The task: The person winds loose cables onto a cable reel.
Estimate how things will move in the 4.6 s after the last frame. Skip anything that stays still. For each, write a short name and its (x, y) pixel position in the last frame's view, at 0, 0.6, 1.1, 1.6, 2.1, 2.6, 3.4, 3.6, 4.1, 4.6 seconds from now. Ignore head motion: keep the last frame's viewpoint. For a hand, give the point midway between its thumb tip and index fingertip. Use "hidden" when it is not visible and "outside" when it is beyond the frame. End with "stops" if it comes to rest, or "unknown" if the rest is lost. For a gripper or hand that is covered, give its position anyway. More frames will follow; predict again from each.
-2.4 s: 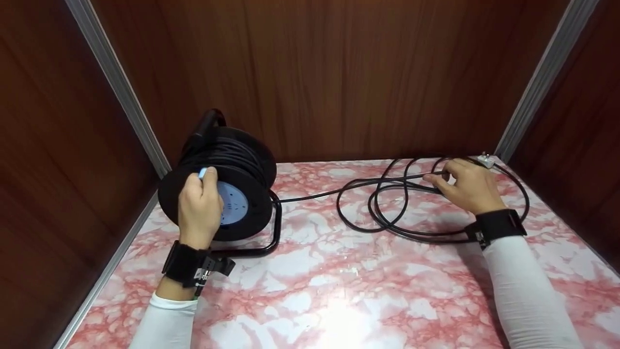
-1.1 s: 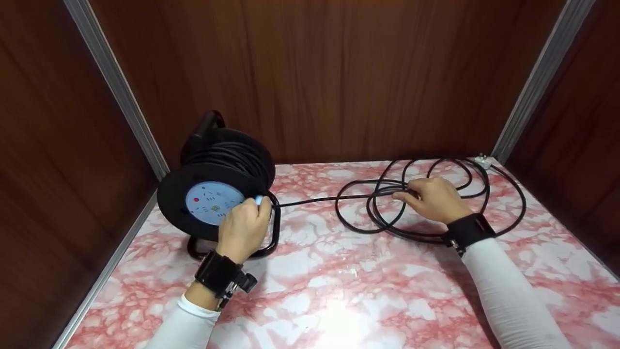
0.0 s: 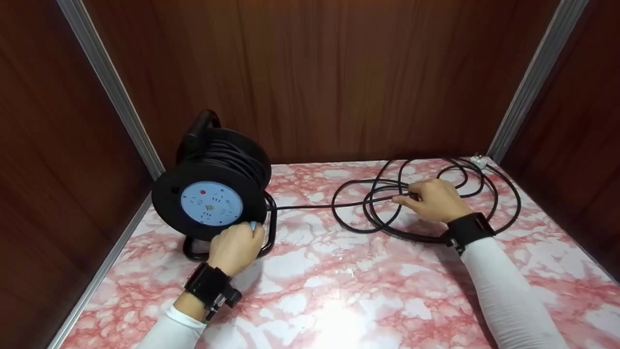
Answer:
left hand: (261, 229) (254, 235) (247, 239) (239, 241) (228, 244) (213, 245) (192, 239) (189, 237) (178, 228) (171, 214)

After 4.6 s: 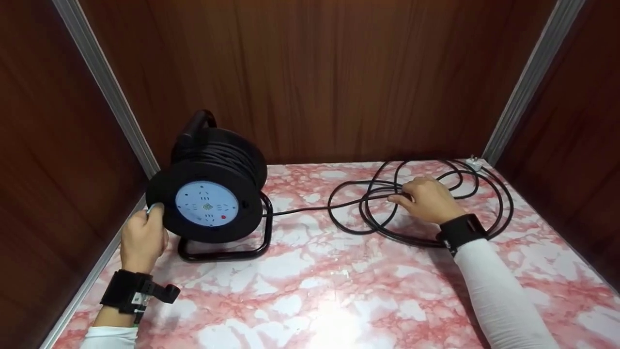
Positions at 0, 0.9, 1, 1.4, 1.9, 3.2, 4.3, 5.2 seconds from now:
left hand: (166, 214) (170, 183) (173, 180) (182, 176) (194, 175) (233, 182) (261, 213) (244, 238)

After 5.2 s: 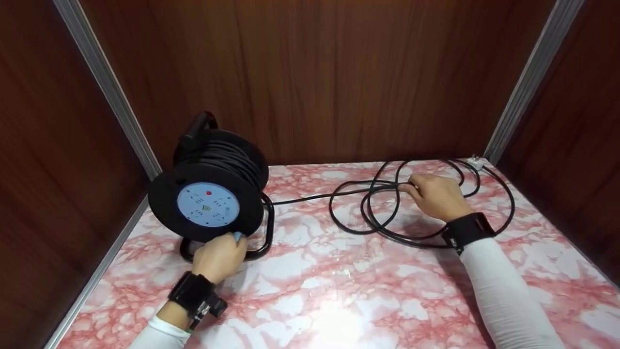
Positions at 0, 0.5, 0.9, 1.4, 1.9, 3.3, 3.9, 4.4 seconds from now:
left hand: (246, 239) (235, 242) (222, 244) (209, 244) (205, 242) (178, 228) (165, 204) (167, 194)
right hand: (412, 187) (407, 191) (403, 192) (402, 193) (406, 186) (406, 190) (399, 193) (400, 193)

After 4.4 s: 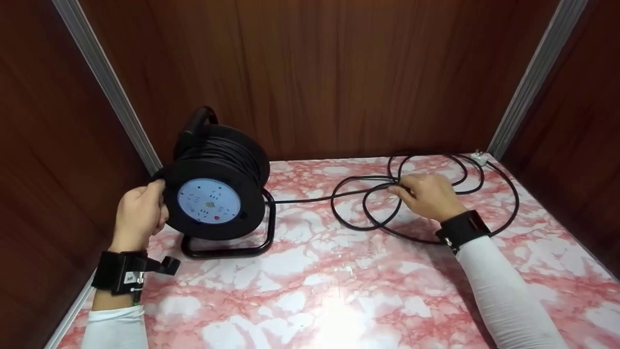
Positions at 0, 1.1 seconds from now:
right hand: (403, 189) (418, 180)

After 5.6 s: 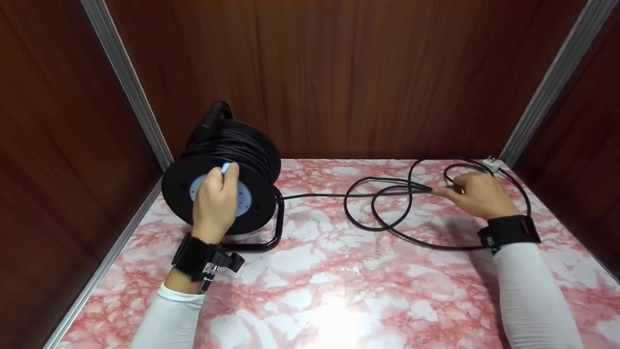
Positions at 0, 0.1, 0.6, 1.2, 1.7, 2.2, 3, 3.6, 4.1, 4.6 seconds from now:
left hand: (235, 173) (237, 174) (248, 178) (266, 192) (271, 199) (273, 201) (273, 213) (267, 222) (258, 229) (242, 233)
right hand: (451, 190) (453, 193) (448, 189) (432, 194) (425, 195) (420, 196) (431, 185) (433, 185) (433, 190) (439, 188)

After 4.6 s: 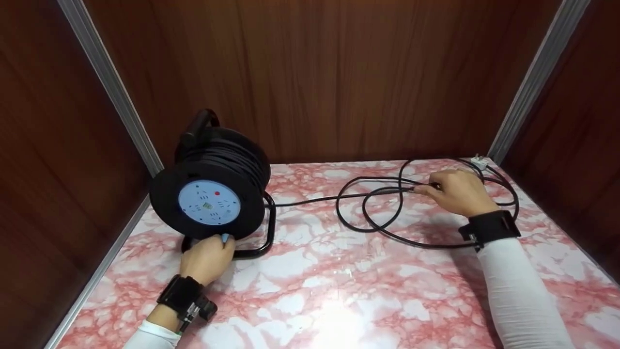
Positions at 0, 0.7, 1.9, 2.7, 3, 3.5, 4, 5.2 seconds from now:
left hand: (233, 241) (213, 243) (182, 231) (168, 210) (165, 201) (167, 191) (177, 179) (200, 176)
right hand: (427, 188) (426, 188) (426, 188) (415, 191) (404, 195) (417, 189) (408, 196) (421, 184)

